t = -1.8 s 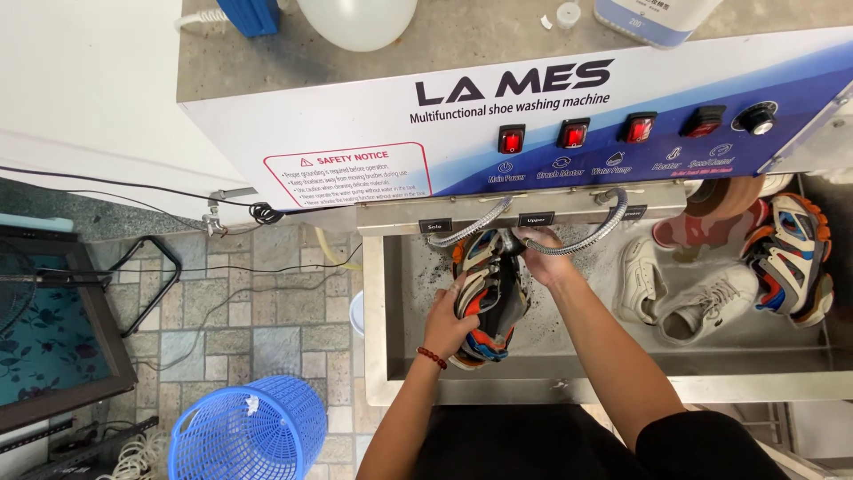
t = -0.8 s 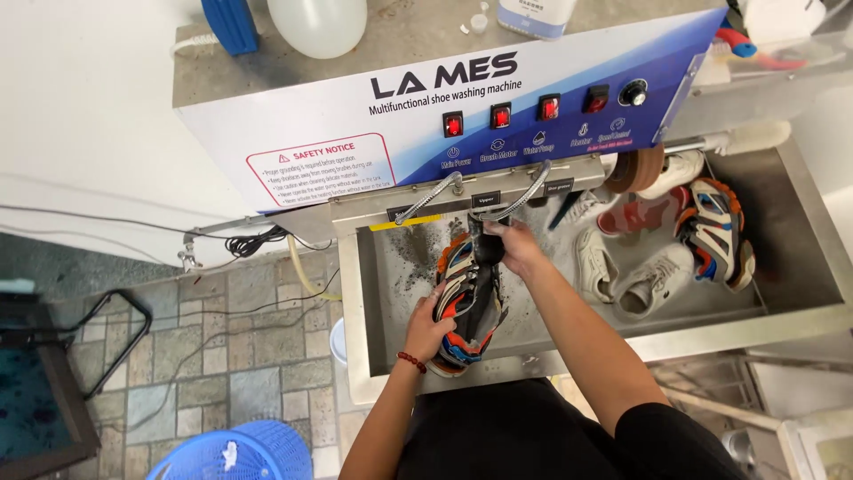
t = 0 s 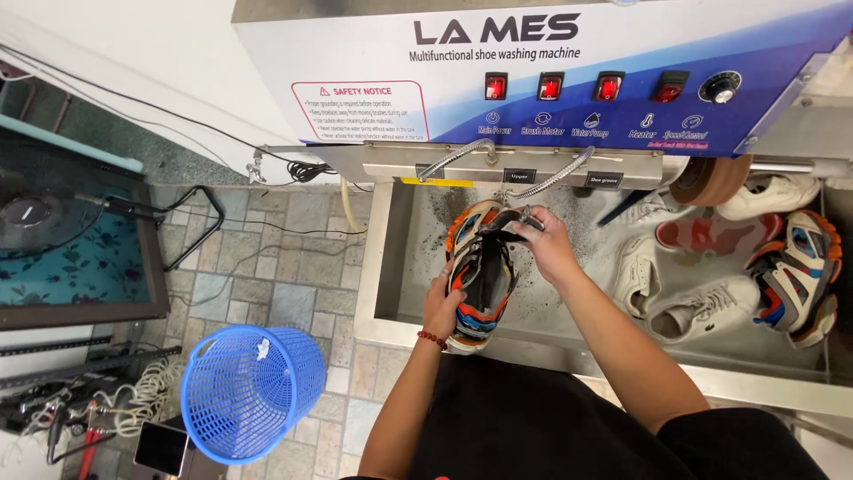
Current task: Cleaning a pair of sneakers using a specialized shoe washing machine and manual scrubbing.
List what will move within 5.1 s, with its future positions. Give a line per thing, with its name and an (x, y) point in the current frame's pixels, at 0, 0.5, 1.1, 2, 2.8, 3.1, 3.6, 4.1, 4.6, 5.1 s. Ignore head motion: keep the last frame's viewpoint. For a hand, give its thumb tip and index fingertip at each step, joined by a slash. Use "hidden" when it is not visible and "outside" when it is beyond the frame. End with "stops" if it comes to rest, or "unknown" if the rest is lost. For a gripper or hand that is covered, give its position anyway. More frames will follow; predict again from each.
orange, blue and white chunky sneaker: (480, 276) (472, 266) (488, 247) (509, 273) (510, 265) (516, 264) (505, 277) (509, 266) (511, 259) (512, 256)
left hand: (462, 296)/(452, 259) (462, 300)/(461, 256) (460, 292)/(483, 266) (484, 302)/(478, 276) (496, 297)/(486, 269) (506, 298)/(489, 260) (487, 222)/(498, 224) (487, 220)/(494, 213) (497, 221)/(500, 210) (500, 214)/(506, 218)
right hand: (518, 227)/(521, 214) (523, 284)/(531, 270) (549, 293)/(556, 280) (534, 299)/(535, 272) (509, 276)/(509, 276) (523, 241)/(517, 240) (515, 219)/(512, 223) (515, 223)/(511, 226) (521, 212)/(511, 213) (532, 209)/(526, 207)

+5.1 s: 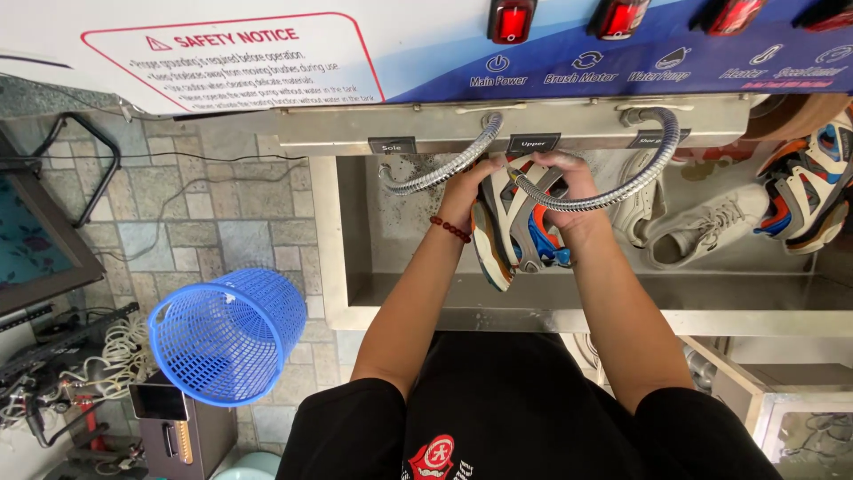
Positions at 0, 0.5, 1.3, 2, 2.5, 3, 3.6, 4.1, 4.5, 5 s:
orange, blue and white chunky sneaker: (517, 220) (517, 214) (525, 205) (524, 196) (527, 209) (524, 215) (522, 220) (522, 220) (513, 222) (504, 213)
left hand: (494, 162)/(500, 159) (498, 155)/(493, 144) (491, 152)/(495, 151) (493, 146)/(497, 141) (489, 157)/(493, 147) (490, 182)/(485, 157) (488, 159)/(495, 153) (472, 164)/(488, 161) (466, 174)/(485, 169) (452, 152)/(461, 144)
right hand: (541, 156)/(531, 151) (554, 162)/(538, 148) (569, 148)/(548, 133) (552, 157)/(532, 138) (569, 178)/(562, 175) (556, 192)/(544, 175) (536, 227)/(523, 206) (540, 240)/(529, 228) (518, 243)/(511, 228) (481, 212)/(490, 187)

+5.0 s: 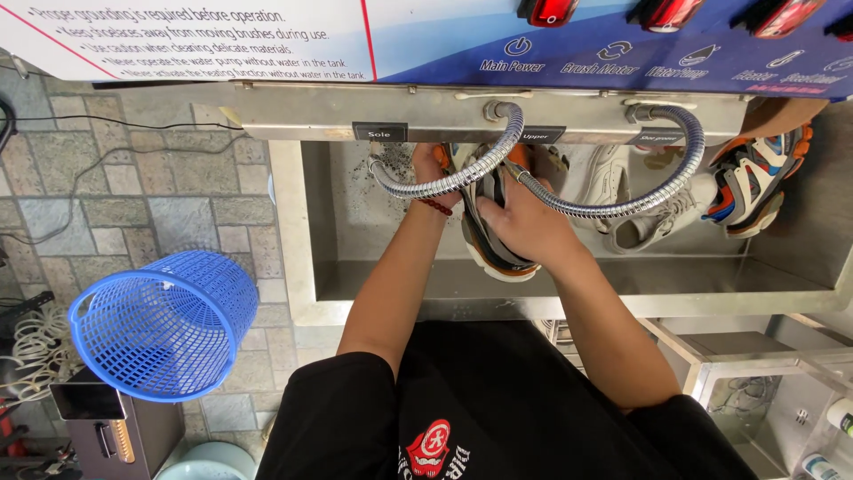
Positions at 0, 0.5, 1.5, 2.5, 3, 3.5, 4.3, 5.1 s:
orange, blue and white chunky sneaker: (496, 204) (486, 216) (484, 204) (502, 200) (500, 186) (493, 170) (506, 170) (506, 189)
left hand: (439, 133)/(449, 125) (437, 152)/(448, 146) (451, 136)/(458, 133) (498, 164)/(496, 129) (454, 134)/(458, 116) (408, 113)/(422, 103) (398, 106)/(407, 84) (398, 128)/(460, 108)
right hand: (479, 206)/(488, 179) (508, 206)/(525, 150) (495, 181)/(533, 131) (529, 210)/(513, 173) (533, 181)/(521, 148) (553, 144)/(512, 147) (572, 125)/(531, 136) (574, 181)/(521, 161)

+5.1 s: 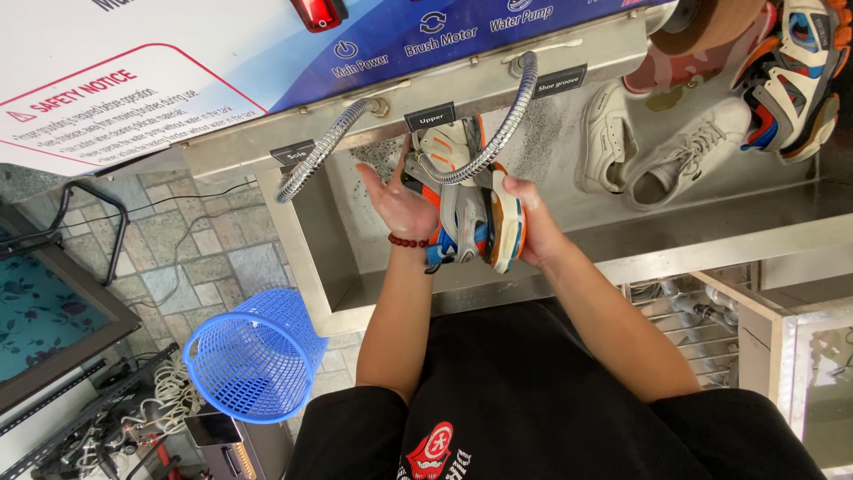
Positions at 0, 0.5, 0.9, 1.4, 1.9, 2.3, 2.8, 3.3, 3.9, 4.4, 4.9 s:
orange, blue and white chunky sneaker: (465, 196) (461, 177) (451, 192) (468, 186) (467, 177) (471, 172) (467, 156) (466, 133) (467, 160) stops
left hand: (358, 166)/(415, 133) (350, 161)/(390, 125) (345, 162)/(381, 135) (401, 157)/(417, 138) (385, 133)/(403, 115) (377, 136)/(397, 115) (378, 127)/(397, 105) (390, 80)/(416, 60) (371, 93)/(396, 67) (396, 147)/(406, 132) (411, 151)/(416, 139)
right hand: (509, 176)/(472, 166) (491, 140)/(459, 153) (477, 144)/(448, 163) (500, 161)/(481, 155) (494, 155)/(471, 154) (499, 134)/(470, 146) (511, 111)/(474, 127) (501, 105)/(470, 111) (500, 97)/(470, 109) (500, 98)/(469, 108) (492, 107)/(463, 111)

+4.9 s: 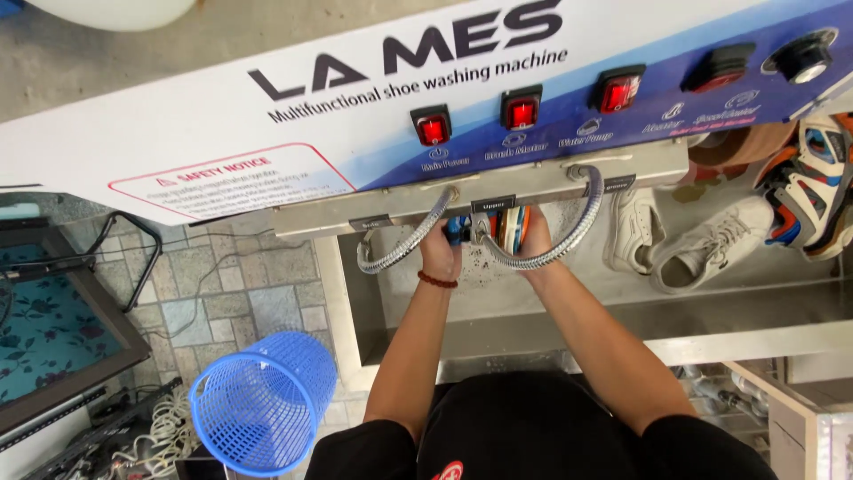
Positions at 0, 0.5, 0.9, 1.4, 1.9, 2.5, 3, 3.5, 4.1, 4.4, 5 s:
orange, blue and white chunky sneaker: (490, 227) (493, 227) (497, 228) (489, 226) (483, 235) (489, 250) (499, 262) (492, 262) (487, 258) (488, 265) (476, 257)
left hand: (442, 210)/(447, 200) (441, 209)/(444, 194) (444, 216)/(446, 202) (447, 215)/(449, 213) (441, 191)/(443, 184) (438, 185)/(447, 182) (458, 201)/(451, 185) (475, 206)/(453, 184) (478, 213)/(466, 201) (483, 215)/(467, 210) (449, 210)/(447, 201)
right hand: (524, 183)/(496, 184) (524, 190)/(496, 196) (526, 190)/(496, 193) (523, 205)/(499, 205) (533, 204)/(509, 217) (504, 230)/(512, 191) (512, 211)/(501, 191) (511, 205)/(488, 209) (498, 215)/(503, 190) (484, 255)/(513, 193) (524, 195)/(504, 201)

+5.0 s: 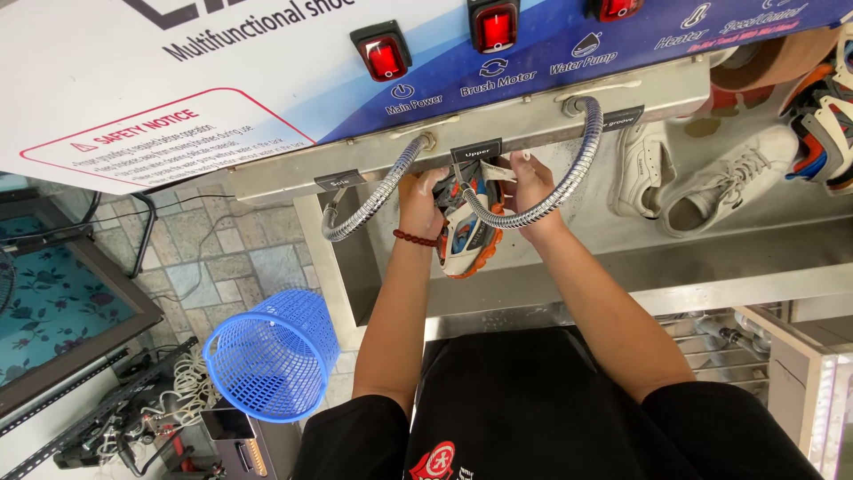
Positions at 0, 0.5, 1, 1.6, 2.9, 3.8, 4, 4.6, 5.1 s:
orange, blue and white chunky sneaker: (472, 220) (479, 209) (493, 213) (508, 179) (499, 214) (505, 209) (507, 223) (473, 209) (482, 187)
left hand: (441, 170)/(439, 160) (426, 166)/(423, 162) (429, 176)/(423, 174) (433, 162)/(430, 162) (440, 217)/(427, 218) (452, 164)/(467, 160) (463, 202)/(472, 188) (440, 181)/(446, 173) (435, 145)/(435, 135)
right hand: (521, 149)/(500, 157) (510, 119)/(496, 116) (513, 137)/(506, 134) (510, 147)/(485, 151) (584, 200)/(544, 178) (595, 174)/(539, 169) (598, 177)/(541, 179) (524, 185)/(478, 176) (522, 160)/(486, 157)

